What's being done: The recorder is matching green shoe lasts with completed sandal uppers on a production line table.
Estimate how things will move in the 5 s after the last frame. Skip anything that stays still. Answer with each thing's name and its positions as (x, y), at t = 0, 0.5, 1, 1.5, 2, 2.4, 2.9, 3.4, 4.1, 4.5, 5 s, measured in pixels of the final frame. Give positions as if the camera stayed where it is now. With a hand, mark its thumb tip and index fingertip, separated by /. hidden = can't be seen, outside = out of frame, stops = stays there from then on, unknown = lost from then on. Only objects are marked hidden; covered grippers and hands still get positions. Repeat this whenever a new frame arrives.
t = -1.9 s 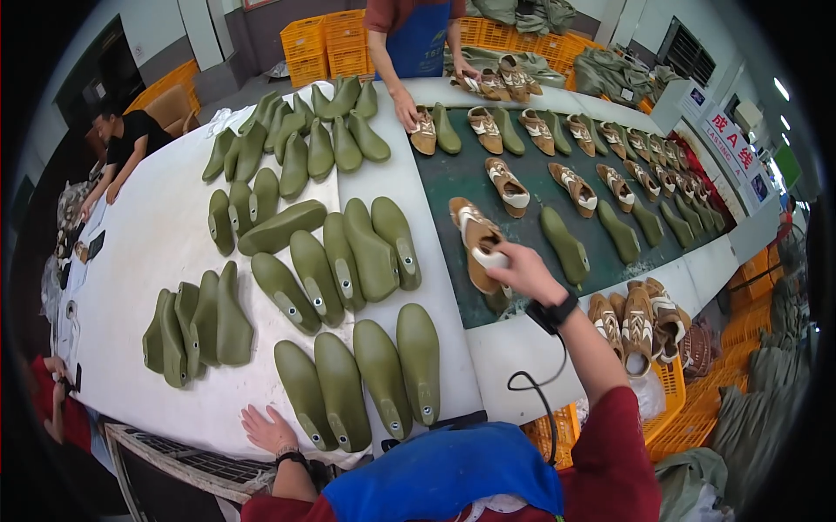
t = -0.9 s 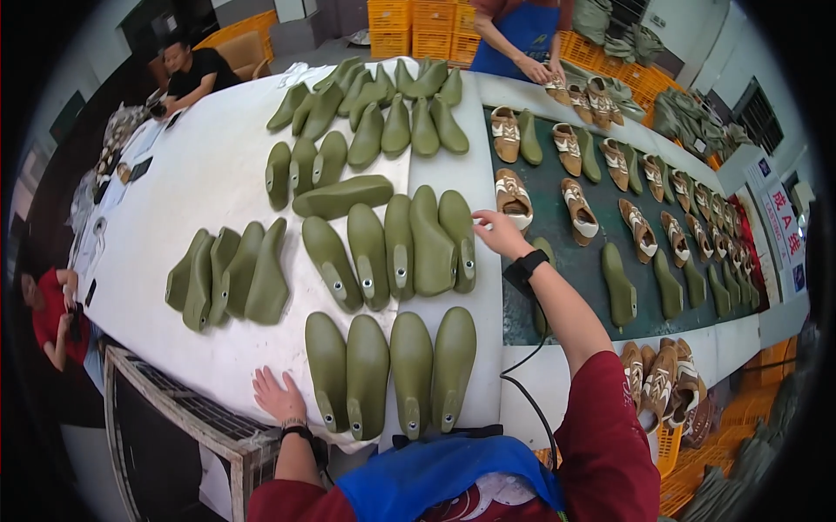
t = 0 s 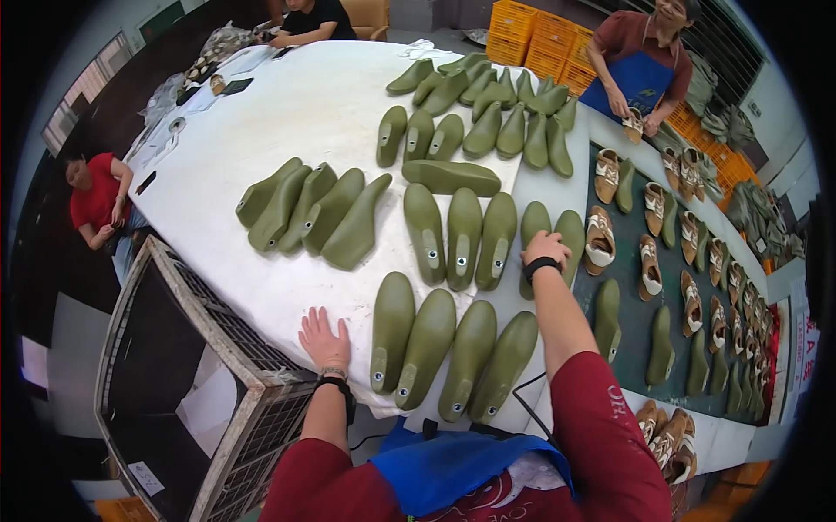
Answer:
green shoe last: (567, 243) (553, 242) (563, 245) (577, 251) (577, 249) (577, 247) (577, 246) (574, 250) (563, 277) (564, 287) (572, 301)
green shoe last: (534, 240) (524, 244) (536, 245) (551, 243) (550, 241) (549, 240) (550, 241) (548, 243) (549, 252) stops
green shoe last: (495, 240) (495, 240) (495, 240) (522, 236) stops
green shoe last: (462, 238) (462, 238) (462, 238) (493, 231) stops
green shoe last: (425, 232) (425, 232) (418, 233) (459, 238) stops
green shoe last: (451, 176) (451, 176) (451, 176) (451, 176) (445, 175) (432, 179) (416, 212) (422, 223) stops
left hand: (340, 323)/(320, 310) (315, 325)/(305, 310) (415, 230)/(396, 207) (463, 247)/(450, 219) (454, 182)/(461, 163) (468, 195)/(484, 174) (409, 265)/(414, 228) (400, 256)/(395, 223) (322, 309)/(305, 296) (319, 301)/(300, 294) (316, 299)/(298, 292)
right hand: (527, 250)/(548, 233) (518, 252)/(540, 249) (530, 257)/(544, 259) (541, 257)/(554, 265) (541, 262)/(555, 265) (540, 264)/(556, 269) (538, 259)/(554, 264) (535, 255)/(549, 259) (546, 294)/(542, 284) (542, 313)/(547, 292) (558, 327)/(571, 303)

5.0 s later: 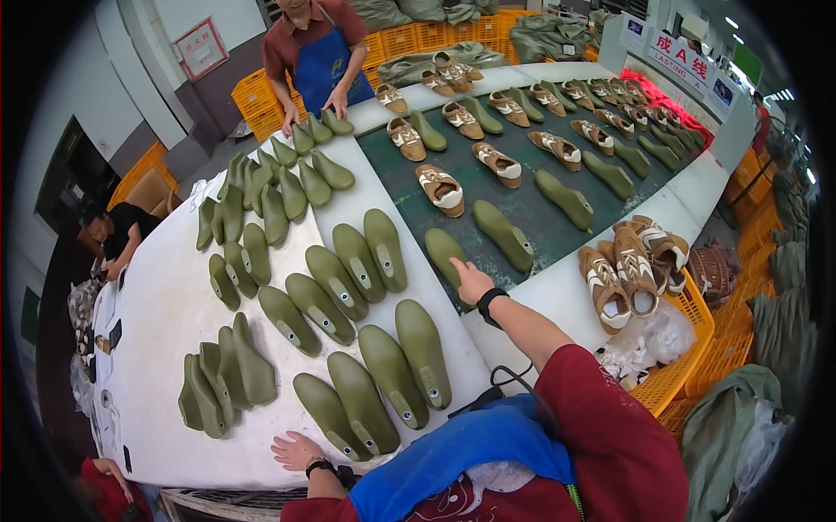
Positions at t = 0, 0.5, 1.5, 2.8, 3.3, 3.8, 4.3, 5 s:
tan and white shoe upper: (604, 287) (604, 287) (604, 287) (620, 287) (570, 309) (553, 316) stops
green shoe last: (448, 260) (443, 253) (438, 260) (471, 257) stops
right hand: (465, 285)/(454, 259) (445, 282)/(440, 258) (464, 281)/(477, 268) (624, 317)/(628, 309) (581, 336)/(581, 326) (571, 352)/(573, 341) stops

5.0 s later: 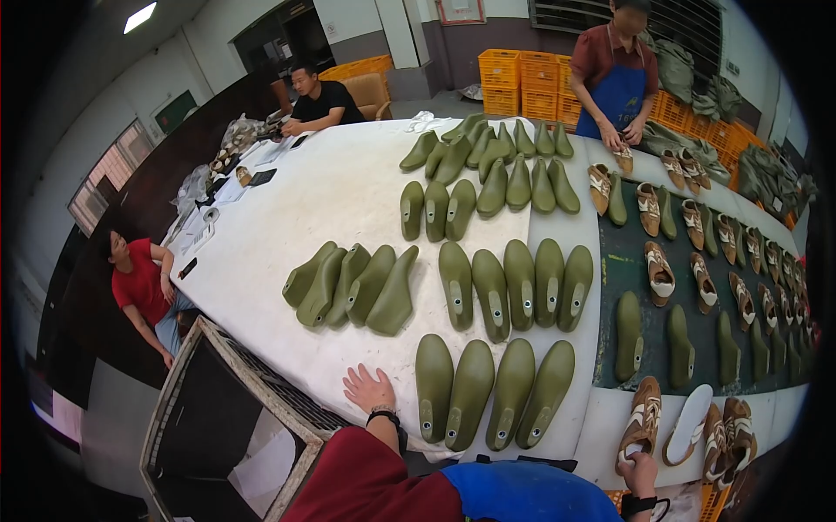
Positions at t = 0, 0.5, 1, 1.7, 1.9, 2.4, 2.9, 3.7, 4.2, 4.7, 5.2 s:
tan and white shoe upper: (640, 424) (642, 428) (649, 422) (626, 297) (618, 266) (625, 271) stops
right hand: (621, 467)/(630, 461) (621, 471)/(630, 465) (620, 468)/(628, 464) (621, 313)/(624, 304) (616, 297)/(614, 281) (614, 368)/(609, 360) (599, 438)/(601, 422) (624, 456)/(648, 420) (633, 447)/(653, 416) (630, 449)/(647, 417) (628, 454)/(642, 426)

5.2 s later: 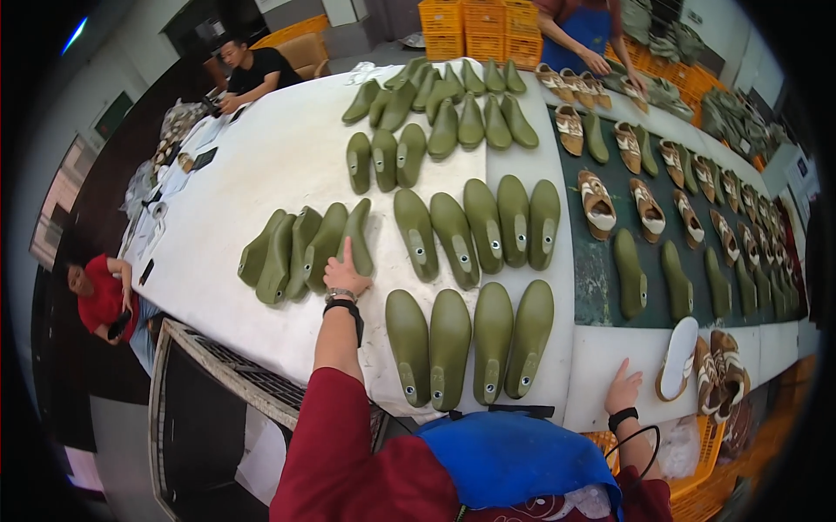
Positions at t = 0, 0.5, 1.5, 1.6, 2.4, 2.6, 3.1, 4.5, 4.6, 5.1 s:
green shoe last: (357, 239) (385, 242) (405, 236) stops
green shoe last: (325, 247) (325, 247) (325, 247) (325, 247) (365, 243) (373, 243) stops
green shoe last: (302, 251) (302, 251) (302, 251) (302, 251) (302, 251) (302, 251) (309, 234) (355, 275) stops
left hand: (368, 285)/(346, 237) (387, 255)/(381, 249) (382, 237)/(363, 223) (375, 238)/(352, 221) (367, 260)/(355, 265) (383, 253)/(371, 260) (309, 235)/(291, 224) outside/(522, 514) outside outside
right hand: (620, 390)/(631, 361) (618, 388)/(628, 361) (617, 389)/(627, 361) (618, 389)/(628, 361) (620, 388)/(630, 359) (620, 389)/(630, 359) (618, 394)/(629, 366) (617, 376)/(627, 343) (615, 374)/(627, 341) (605, 358)/(611, 329)

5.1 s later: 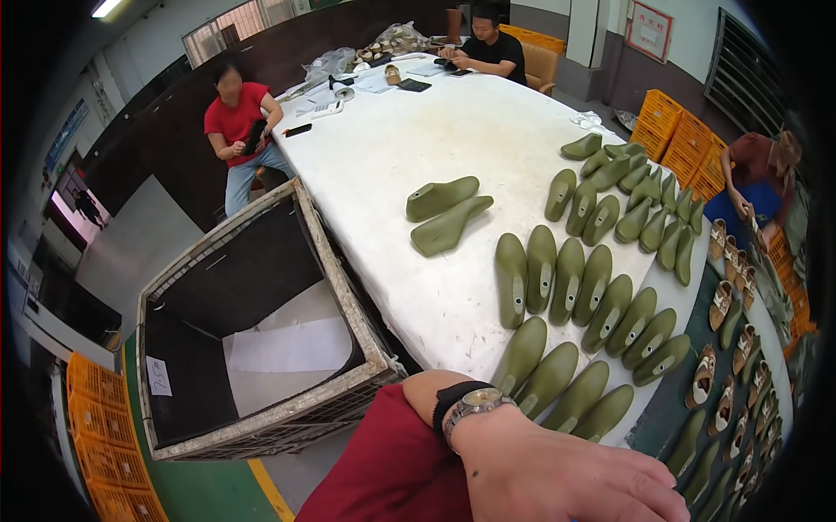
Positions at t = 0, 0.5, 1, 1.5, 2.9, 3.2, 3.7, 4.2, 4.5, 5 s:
green shoe last: (449, 227) (449, 227) (440, 221) (451, 223) (478, 338) (478, 338) (478, 338) (481, 342) (469, 336) (491, 364)
green shoe last: (440, 198) (440, 198) (440, 198) (440, 198) (436, 198) (430, 208) (448, 277) (450, 312) (435, 310) (456, 336)
green shoe last: (519, 356) (519, 356) (519, 356) (519, 356) (519, 356) (519, 356) (519, 356) (519, 356) (519, 356) (522, 384)
green shoe last: (547, 380) (547, 380) (547, 380) (547, 380) (547, 380) (547, 380) (547, 380) (547, 380) (547, 380) (550, 404)
green shoe last: (576, 397) (576, 397) (576, 397) (576, 397) (576, 397) (576, 397) (576, 397) (576, 397) (570, 413) (566, 433)
green shoe last: (605, 414) (605, 414) (605, 414) (605, 414) (605, 414) (605, 414) (605, 414) (605, 414) (598, 432) (594, 449)
left hand: outside outside (424, 240)/(416, 215) (433, 265)/(429, 218) (419, 203)/(413, 184) (421, 215)/(411, 199) (440, 295)/(426, 276) (468, 336)/(444, 299) (443, 311)/(426, 285) (455, 352)/(456, 322)
right hand: (604, 493)/(628, 473) (595, 416)/(606, 392) (609, 503)/(628, 484) outside/(621, 521) outside/(616, 521) outside outside/(622, 514) (601, 462)/(614, 448) (562, 421)/(571, 403) (548, 456)/(558, 434)

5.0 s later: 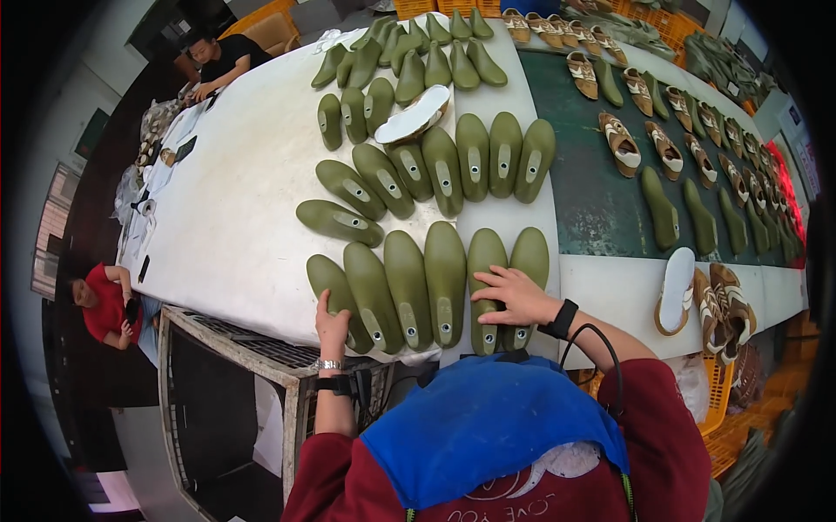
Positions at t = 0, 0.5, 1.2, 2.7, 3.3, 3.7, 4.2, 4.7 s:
tan and white shoe upper: (413, 115) (413, 115) (413, 115) (518, 144) (530, 167) (544, 147) (555, 129) (547, 130)
green shoe last: (534, 159) (537, 159) (573, 193) (610, 183) stops
green shoe last: (372, 296) (389, 293) stops
green shoe last: (337, 300) (350, 289) (349, 293) (341, 279) (345, 294) (346, 295) (356, 294) (353, 294)
green shoe last: (408, 288) (425, 283) stops
green shoe last: (445, 282) (465, 276) stops
green shoe last: (486, 290) (503, 285) stops
green shoe last: (525, 281) (542, 294) stops
left hand: (346, 313)/(328, 291) (369, 295)/(348, 282) (360, 303)/(352, 294) (356, 305)/(350, 295) (354, 309)/(349, 300) (354, 309)/(349, 300) (364, 309)/(357, 298) (364, 304)/(355, 290)
right hand: (482, 323)/(477, 298) (525, 178)/(537, 158) (578, 221)/(574, 195) (545, 136)/(540, 130) (495, 219)/(497, 195) (540, 183)/(524, 164) (557, 165)/(550, 158) (480, 164)/(485, 153)

